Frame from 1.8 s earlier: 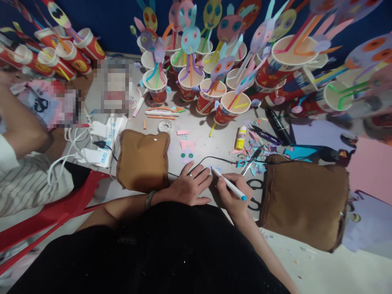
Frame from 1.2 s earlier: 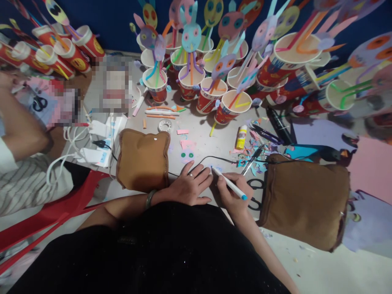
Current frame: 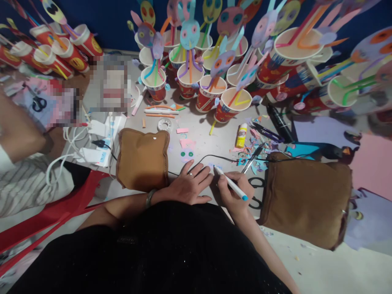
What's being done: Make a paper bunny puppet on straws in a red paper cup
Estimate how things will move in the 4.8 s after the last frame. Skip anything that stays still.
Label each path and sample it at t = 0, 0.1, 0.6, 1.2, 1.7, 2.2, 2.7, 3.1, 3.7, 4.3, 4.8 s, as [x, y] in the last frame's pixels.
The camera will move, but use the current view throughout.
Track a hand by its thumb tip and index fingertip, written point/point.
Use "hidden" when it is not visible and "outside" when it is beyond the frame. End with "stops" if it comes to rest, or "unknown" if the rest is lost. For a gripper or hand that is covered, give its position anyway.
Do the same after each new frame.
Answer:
left hand: [209, 197]/[212, 175] [209, 197]/[212, 175] [209, 197]/[212, 175] [209, 197]/[211, 175] [210, 197]/[211, 175] [210, 197]/[212, 175] [210, 197]/[210, 178] [209, 196]/[209, 177] [210, 196]/[210, 176] [209, 196]/[210, 176] [194, 171]/[195, 166]

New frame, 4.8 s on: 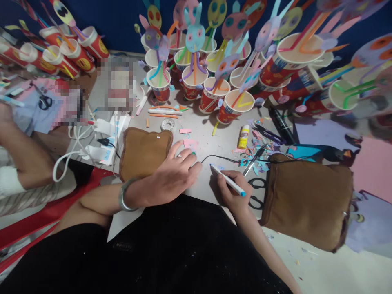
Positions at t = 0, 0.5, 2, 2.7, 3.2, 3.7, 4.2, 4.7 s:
left hand: [197, 170]/[198, 166] [211, 155]/[208, 156] [213, 159]/[210, 153] stops

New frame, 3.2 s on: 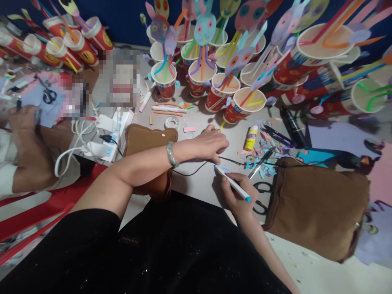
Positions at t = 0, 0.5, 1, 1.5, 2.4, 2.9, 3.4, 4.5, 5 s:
white marker with blue end: [233, 184] [233, 184] [235, 186] [237, 187] [240, 187] [241, 187] [239, 187] stops
right hand: [223, 177]/[224, 176] [224, 177]/[224, 178] [225, 179]/[226, 180] [228, 179]/[229, 181] [230, 177]/[232, 180] [233, 178]/[235, 180] [230, 178]/[232, 181] stops

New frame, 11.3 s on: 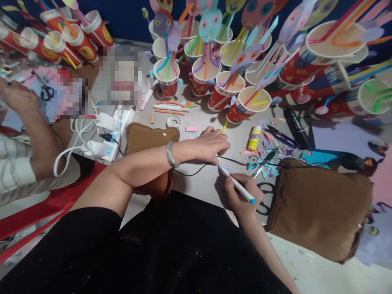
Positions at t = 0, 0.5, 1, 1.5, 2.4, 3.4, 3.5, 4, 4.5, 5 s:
white marker with blue end: [237, 185] [241, 187] [238, 186] [243, 190] [242, 189] [240, 187] [240, 187] [241, 190] [240, 190] [244, 194]
right hand: [228, 177]/[229, 177] [232, 177]/[233, 179] [229, 178]/[230, 179] [233, 180]/[235, 184] [232, 179]/[234, 182] [230, 177]/[233, 180] [231, 178]/[233, 180] [231, 180]/[232, 182] [229, 180]/[230, 182] [233, 182]/[235, 186]

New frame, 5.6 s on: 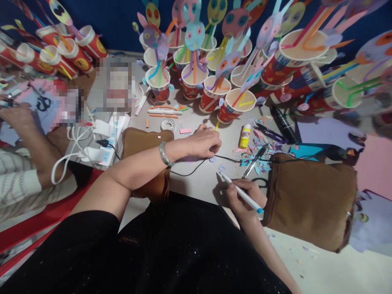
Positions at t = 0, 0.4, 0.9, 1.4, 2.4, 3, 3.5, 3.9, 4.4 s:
left hand: [211, 153]/[210, 154] [212, 156]/[211, 159] [218, 164]/[218, 166] [217, 166]/[218, 167] [216, 165]/[218, 167] [219, 160]/[220, 165] [224, 160]/[224, 158] [223, 161]/[223, 156] [222, 162]/[222, 154]

